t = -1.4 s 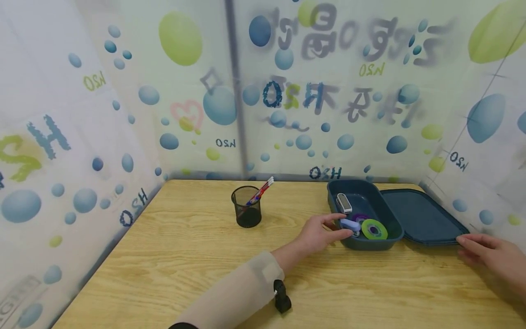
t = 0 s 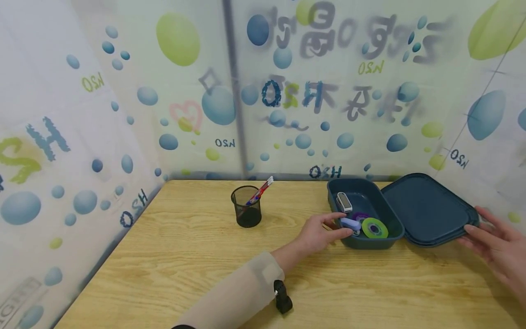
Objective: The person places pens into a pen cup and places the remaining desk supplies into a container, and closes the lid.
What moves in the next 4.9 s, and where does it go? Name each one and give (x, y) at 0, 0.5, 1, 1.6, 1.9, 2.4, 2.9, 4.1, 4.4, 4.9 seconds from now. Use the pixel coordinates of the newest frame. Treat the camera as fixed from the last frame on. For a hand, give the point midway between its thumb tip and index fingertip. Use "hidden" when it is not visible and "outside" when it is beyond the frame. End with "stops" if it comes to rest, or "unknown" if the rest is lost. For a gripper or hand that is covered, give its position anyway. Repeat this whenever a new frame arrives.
dark teal container lid: (428, 209) (425, 196) (416, 191) (397, 189) (383, 191) (364, 193) (366, 201) (364, 206) stops
left hand: (344, 224) (344, 224) (344, 224) (344, 223) (343, 223) (343, 223) (336, 205) (338, 208) (338, 210) (338, 213)
right hand: (470, 213) (464, 202) (448, 195) (412, 194) (389, 202) (361, 220) (354, 228) (394, 219) stops

